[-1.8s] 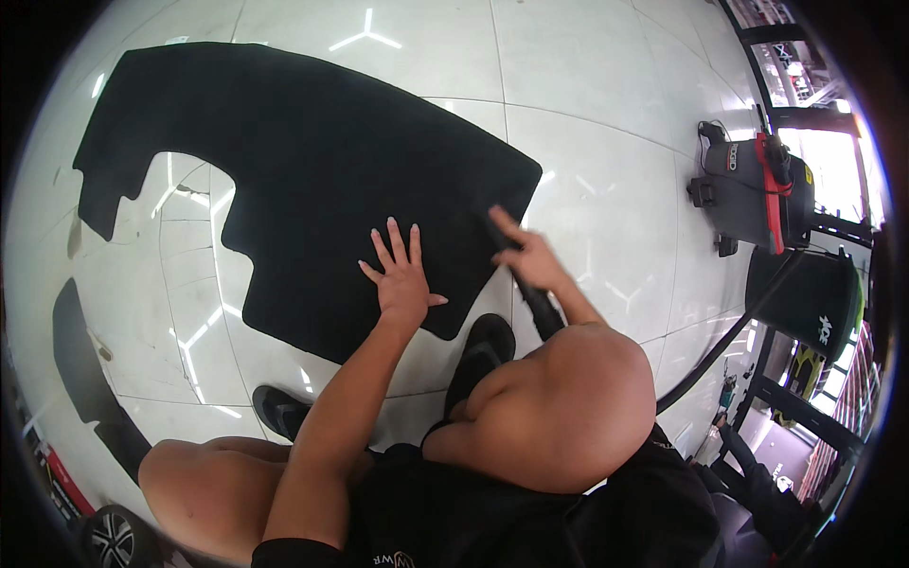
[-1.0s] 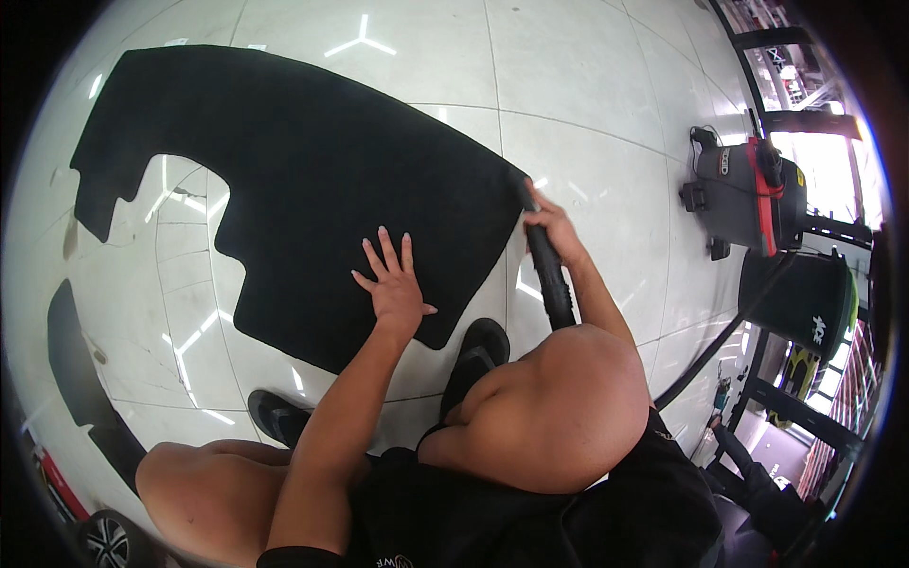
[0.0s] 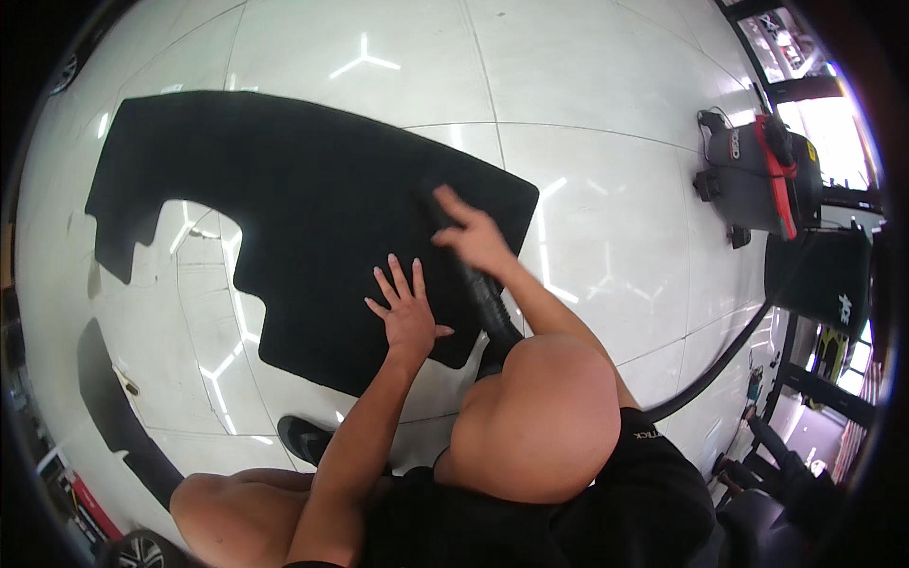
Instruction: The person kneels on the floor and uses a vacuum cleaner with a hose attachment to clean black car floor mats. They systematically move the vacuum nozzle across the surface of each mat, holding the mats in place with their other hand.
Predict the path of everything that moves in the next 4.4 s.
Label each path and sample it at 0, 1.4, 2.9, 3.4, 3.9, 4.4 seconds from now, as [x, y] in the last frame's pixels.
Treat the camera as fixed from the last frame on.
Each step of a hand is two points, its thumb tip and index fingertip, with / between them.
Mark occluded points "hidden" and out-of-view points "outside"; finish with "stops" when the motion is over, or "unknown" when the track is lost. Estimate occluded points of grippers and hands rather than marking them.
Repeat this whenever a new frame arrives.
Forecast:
black vacuum hose with nozzle: [474, 277] [474, 295] [491, 305] [530, 282] [477, 322] [479, 293]
right hand: [441, 237]/[443, 190] [432, 278]/[422, 224] [474, 287]/[464, 238] [511, 265]/[520, 219] [467, 317]/[455, 266] [454, 271]/[440, 223]

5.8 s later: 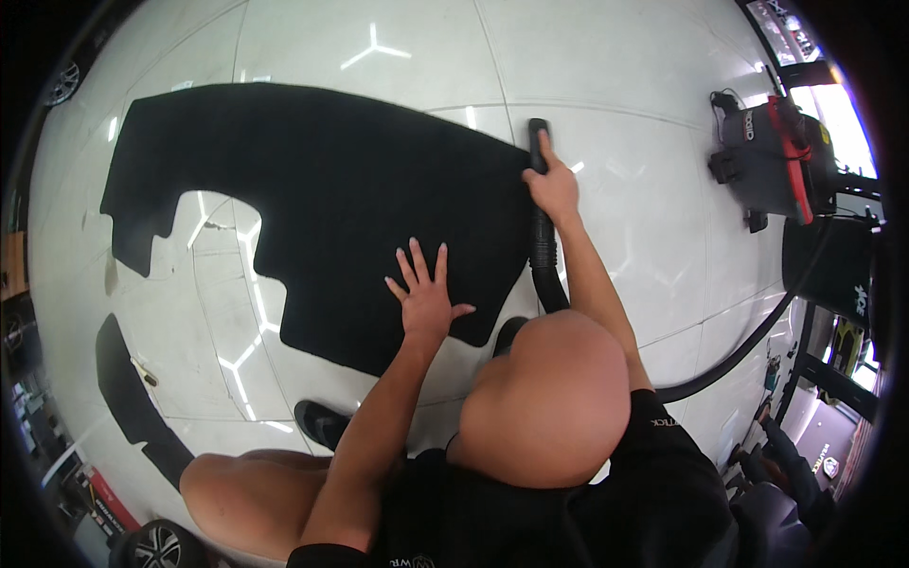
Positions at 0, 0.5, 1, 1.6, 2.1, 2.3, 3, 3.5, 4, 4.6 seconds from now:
black vacuum hose with nozzle: [543, 220] [521, 234] [531, 230] [505, 265] [511, 255] [509, 236] [511, 239] [456, 224] [469, 235] [509, 234]
right hand: [523, 183]/[533, 140] [479, 214]/[469, 164] [517, 184]/[543, 145] [486, 231]/[489, 177] [488, 221]/[488, 169] [485, 201]/[498, 157] [522, 201]/[549, 179] [452, 194]/[478, 159] [456, 201]/[477, 159] [504, 190]/[535, 163]

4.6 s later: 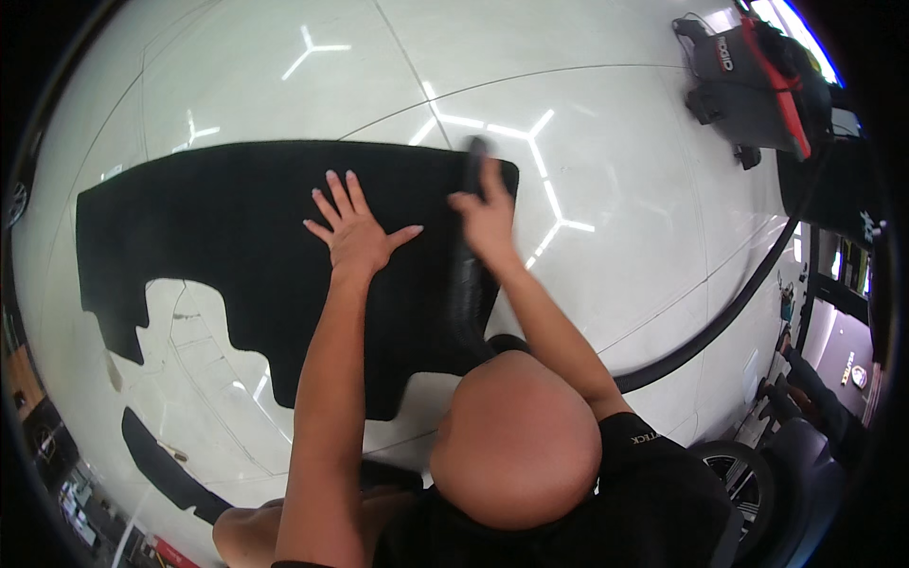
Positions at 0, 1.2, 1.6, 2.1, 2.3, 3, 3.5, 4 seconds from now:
black vacuum hose with nozzle: [467, 248] [538, 216] [487, 263] [515, 229] [480, 272] [470, 246] [422, 256] [425, 272]
right hand: [449, 202]/[480, 157] [522, 172]/[548, 133] [458, 224]/[457, 165] [494, 191]/[510, 146] [451, 242]/[454, 177] [449, 210]/[467, 158] [409, 223]/[427, 165] [407, 246]/[412, 183]

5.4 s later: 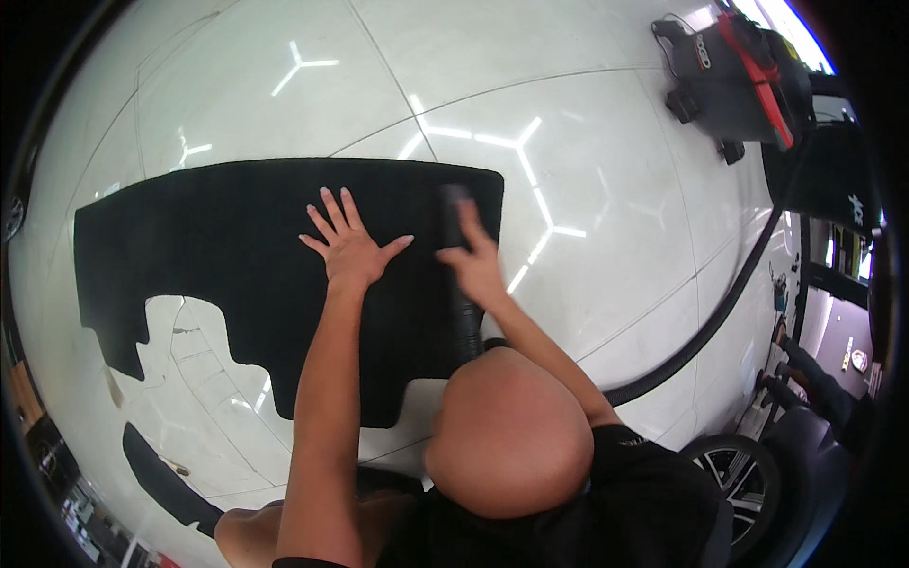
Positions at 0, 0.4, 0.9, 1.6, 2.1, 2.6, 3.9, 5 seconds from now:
black vacuum hose with nozzle: [463, 281] [472, 267] [479, 265] [521, 262] [478, 298] [463, 300] [471, 254] [501, 283]
right hand: [441, 253]/[463, 201] [444, 245]/[461, 196] [462, 237]/[491, 193] [508, 240]/[524, 190] [466, 297]/[464, 234] [454, 311]/[441, 251] [435, 259]/[422, 209] [470, 281]/[456, 228]

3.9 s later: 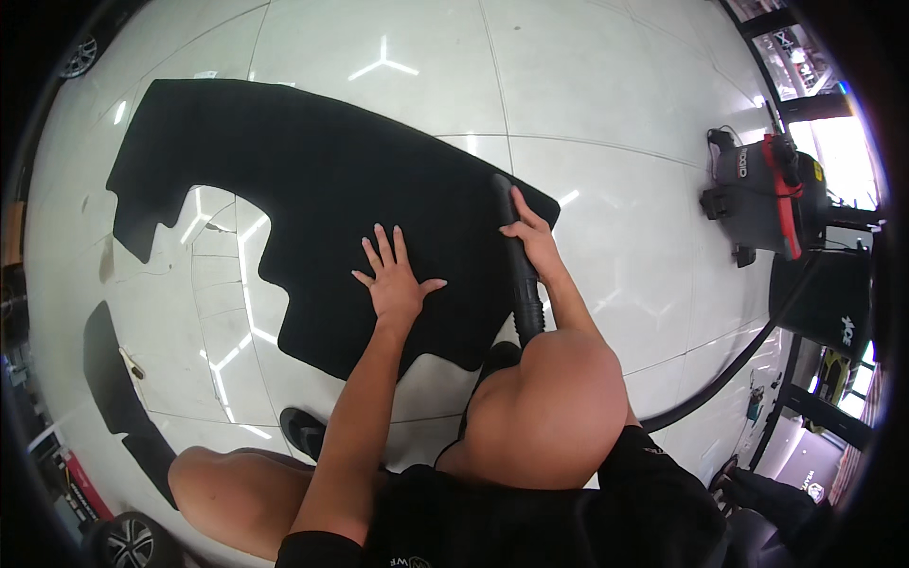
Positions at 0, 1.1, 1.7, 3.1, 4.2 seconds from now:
black vacuum hose with nozzle: [518, 256] [532, 292] [575, 276] [526, 325] [598, 267]
right hand: [490, 247]/[489, 206] [507, 280]/[509, 234] [566, 270]/[566, 230] [538, 320]/[521, 283] [590, 240]/[602, 198]

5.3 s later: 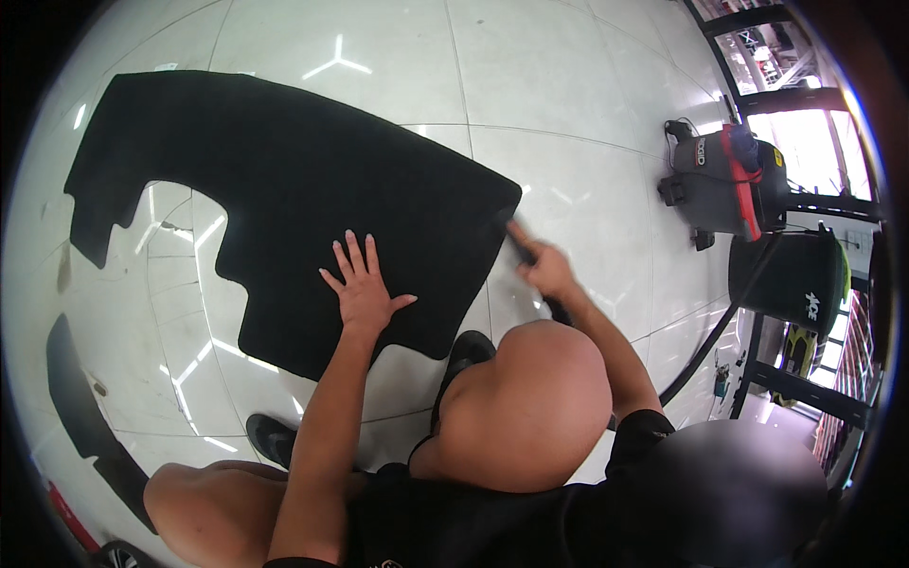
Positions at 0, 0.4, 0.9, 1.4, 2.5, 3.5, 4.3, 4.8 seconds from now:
black vacuum hose with nozzle: [543, 281] [539, 291] [555, 270] [574, 261] [504, 268] [457, 245] [439, 248] [419, 265]
right hand: [525, 271]/[518, 225] [518, 272]/[518, 226] [541, 250]/[545, 210] [553, 245]/[552, 201] [480, 234]/[489, 188] [408, 217]/[400, 179] [427, 222]/[426, 172] [381, 261]/[343, 213]

